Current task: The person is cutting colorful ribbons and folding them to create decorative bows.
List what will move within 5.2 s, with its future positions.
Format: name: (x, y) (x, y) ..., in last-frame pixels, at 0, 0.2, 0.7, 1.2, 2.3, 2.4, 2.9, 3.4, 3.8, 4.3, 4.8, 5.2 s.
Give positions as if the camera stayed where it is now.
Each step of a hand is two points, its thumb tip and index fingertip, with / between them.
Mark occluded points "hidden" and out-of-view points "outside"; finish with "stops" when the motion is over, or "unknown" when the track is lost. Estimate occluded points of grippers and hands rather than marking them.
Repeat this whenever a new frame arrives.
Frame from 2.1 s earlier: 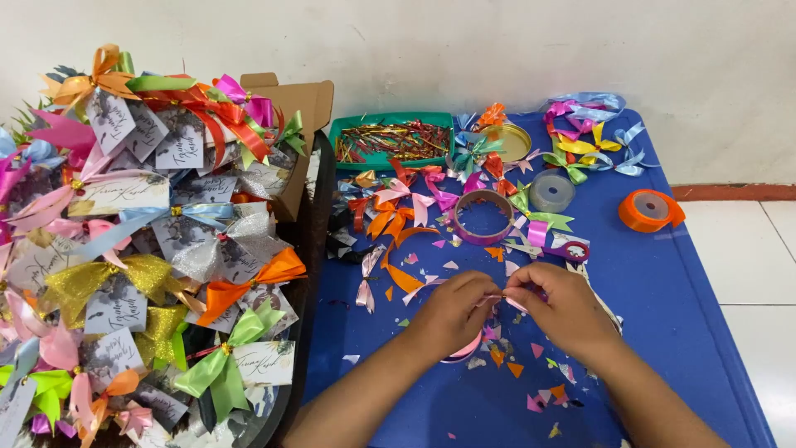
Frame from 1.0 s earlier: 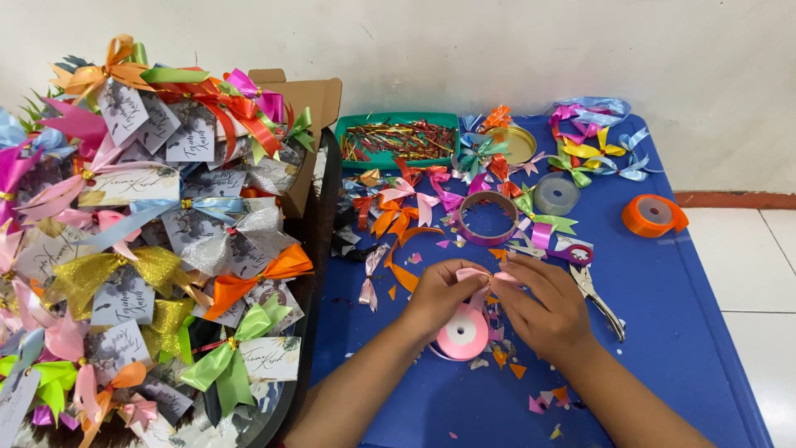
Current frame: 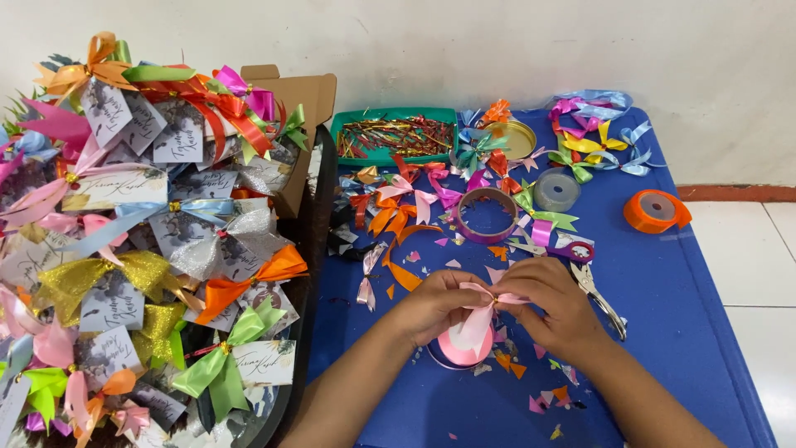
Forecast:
pink ribbon bow with gold tie: (493, 297) (494, 294) (496, 291) (496, 287) (496, 286) (500, 288) (506, 299) (511, 296) (507, 299) (501, 297) (509, 307) (512, 315)
left hand: (490, 298)/(494, 295) (490, 293)/(493, 290) (491, 298)/(494, 291) (490, 292)/(493, 286) (490, 289)/(488, 269) (488, 290)/(491, 275) (494, 301)/(502, 290) (501, 295)/(506, 291) (490, 294)/(508, 287) (495, 289)/(502, 296) (493, 299)/(506, 301) (492, 302)/(513, 303)
right hand: (499, 298)/(492, 285) (502, 301)/(496, 280) (511, 290)/(509, 265) (504, 296)/(507, 263) (527, 273)/(506, 270) (537, 260)/(503, 280) (506, 301)/(502, 295) (512, 287)/(508, 285) (509, 296)/(505, 294) (509, 287)/(506, 284) (510, 298)/(507, 299) (507, 304)/(505, 309)

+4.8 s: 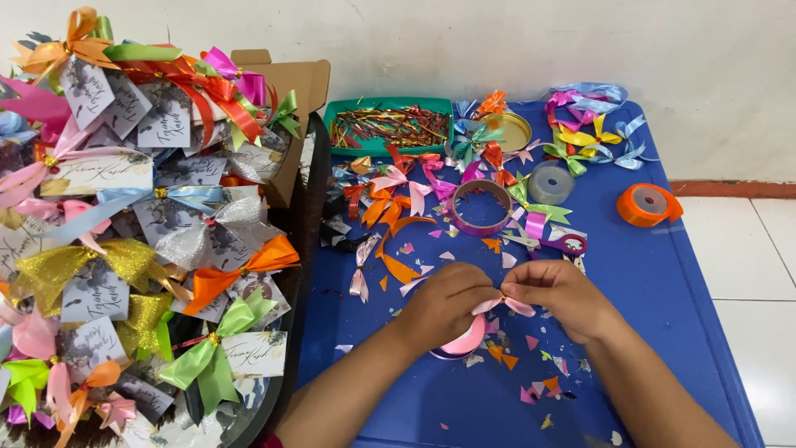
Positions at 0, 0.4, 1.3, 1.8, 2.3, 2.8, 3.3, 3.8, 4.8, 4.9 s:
pink ribbon bow with gold tie: (502, 300) (506, 308) (487, 287) (488, 283) (490, 283) (493, 281) (485, 289) (486, 289) (497, 302) (495, 293)
right hand: (504, 291)/(501, 291) (500, 296)/(498, 302) (498, 285)/(492, 272) (499, 292)/(493, 274) (499, 294)/(492, 273) (503, 285)/(491, 282) (503, 280)/(496, 284) (508, 273)/(504, 277) (505, 284)/(500, 276) (508, 276)/(498, 272)

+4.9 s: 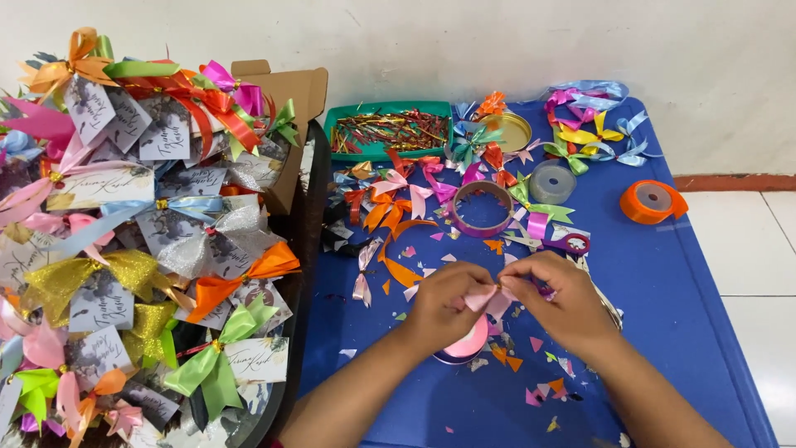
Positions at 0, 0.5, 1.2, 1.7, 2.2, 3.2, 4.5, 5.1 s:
pink ribbon bow with gold tie: (495, 295) (492, 294) (490, 276) (485, 280) (481, 283) (500, 308) (366, 205) (363, 204)
left hand: (493, 290)/(492, 297) (482, 292)/(495, 297) (493, 282)/(485, 276) (489, 278)/(478, 279) (484, 276)/(476, 277) (488, 300)/(499, 302) (358, 204)/(356, 208) (349, 210)/(356, 208)
right hand: (507, 278)/(498, 274) (509, 289)/(498, 285) (504, 277)/(498, 264) (503, 277)/(487, 271) (493, 288)/(491, 275) (509, 296)/(509, 299) (502, 272)/(496, 269) (466, 341)/(457, 294)

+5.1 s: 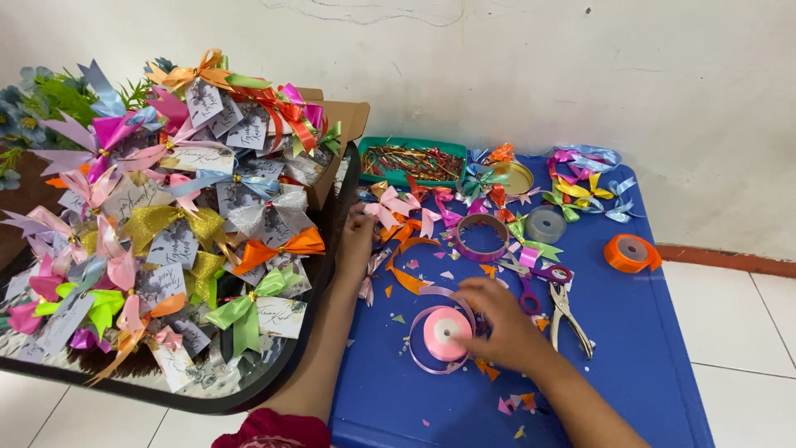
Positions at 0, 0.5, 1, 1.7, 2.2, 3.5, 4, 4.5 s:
pink ribbon bow with gold tie: (384, 207) (394, 206) (394, 206) (394, 206) (414, 232) (424, 233) (433, 240) (479, 275)
pink ribbon roll: (446, 332) (457, 329) (468, 311) stops
orange ribbon bow: (399, 231) (399, 231) (399, 231) (399, 231) (436, 238) (444, 237) (466, 248) (491, 259)
orange ribbon strip: (397, 270) (397, 270) (431, 296) (419, 287) stops
left hand: (369, 217)/(374, 217) (411, 242)/(404, 230) (435, 256)/(435, 241) (431, 259)/(416, 239) (420, 239)/(403, 225) (426, 253)/(434, 238) (425, 248)/(434, 237) (475, 285)/(479, 277)
right hand: (452, 337)/(450, 297) (452, 354)/(435, 311) (455, 335)/(451, 293) (453, 336)/(448, 295) (454, 336)/(447, 297) (454, 321)/(451, 288) (462, 308)/(464, 282) (505, 282)/(497, 266)

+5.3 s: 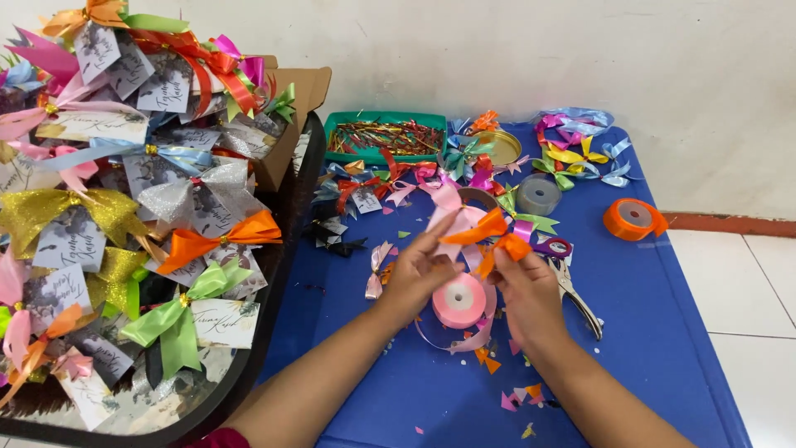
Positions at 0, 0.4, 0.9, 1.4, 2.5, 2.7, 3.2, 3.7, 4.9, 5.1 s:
pink ribbon bow with gold tie: (450, 212) (485, 229) (484, 232) (470, 230) (492, 223) (491, 223) (498, 221) (494, 225) (486, 231) (495, 229)
orange ribbon bow: (494, 235) (484, 248) (485, 249) (470, 246) (492, 239) (491, 239) (505, 241) (502, 244) (485, 261) (505, 250)
light pink ribbon bow: (410, 189) (410, 189) (410, 189) (410, 189) (410, 189) (410, 189) (453, 202) (472, 232) (444, 230) (436, 221)
left hand: (465, 267)/(450, 208) (472, 286)/(476, 250) (444, 248)/(427, 231) (464, 259)/(464, 245) (417, 236)/(402, 213) (421, 233)/(397, 206) (457, 263)/(453, 217) (445, 254)/(454, 260) (443, 251)/(454, 248) (437, 236)/(452, 238)
right hand: (497, 253)/(492, 242) (483, 258)/(483, 244) (488, 259)/(493, 240) (477, 262)/(481, 252) (504, 250)/(504, 243) (504, 251)/(503, 243) (506, 248)/(502, 229) (503, 253)/(502, 236) (492, 264)/(492, 260) (507, 253)/(504, 235)

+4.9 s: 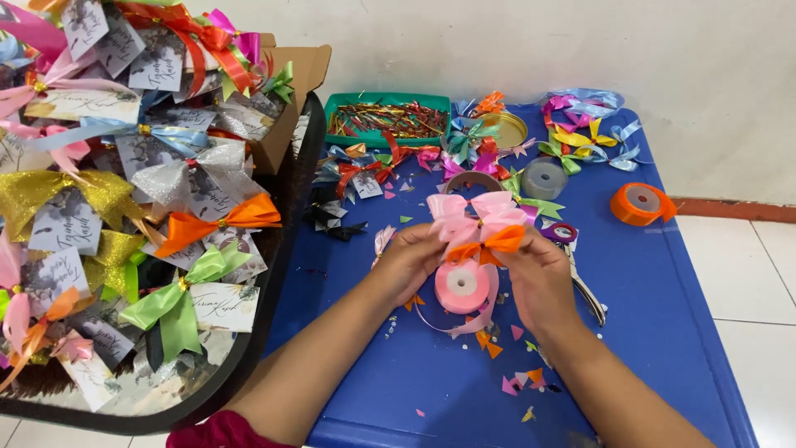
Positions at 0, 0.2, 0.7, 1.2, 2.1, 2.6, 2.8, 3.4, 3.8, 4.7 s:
pink ribbon bow with gold tie: (490, 215) (500, 212) (485, 215) (486, 232) (465, 227) (465, 226) (464, 227) (349, 171) (394, 202) (407, 202)
orange ribbon bow: (489, 245) (510, 235) (487, 242) (487, 265) (482, 242) (481, 243) (480, 241) (374, 183) (417, 217) (412, 235)
light pink ribbon bow: (448, 214) (439, 205) (454, 219) (458, 247) (447, 238) (446, 236) (446, 235) (340, 184) (388, 205) (373, 206)
orange ribbon strip: (401, 261) (401, 261) (401, 261) (401, 261) (401, 261) (401, 261) (401, 261) (401, 261) (401, 261) (384, 287)
left hand: (446, 235)/(458, 233) (440, 220)/(455, 222) (449, 244)/(464, 237) (420, 206)/(440, 227) (474, 260)/(458, 203) (472, 254)/(462, 210) (470, 249)/(460, 210) (363, 187)/(342, 168) (408, 217)/(394, 185) (375, 267)/(366, 266)
right hand: (496, 249)/(496, 245) (512, 238)/(509, 219) (497, 246)/(497, 243) (489, 264)/(494, 263) (484, 255)/(485, 249) (484, 248)/(483, 243) (485, 247)/(484, 243) (499, 241)/(503, 222) (499, 242)/(502, 224) (445, 306)/(440, 254)

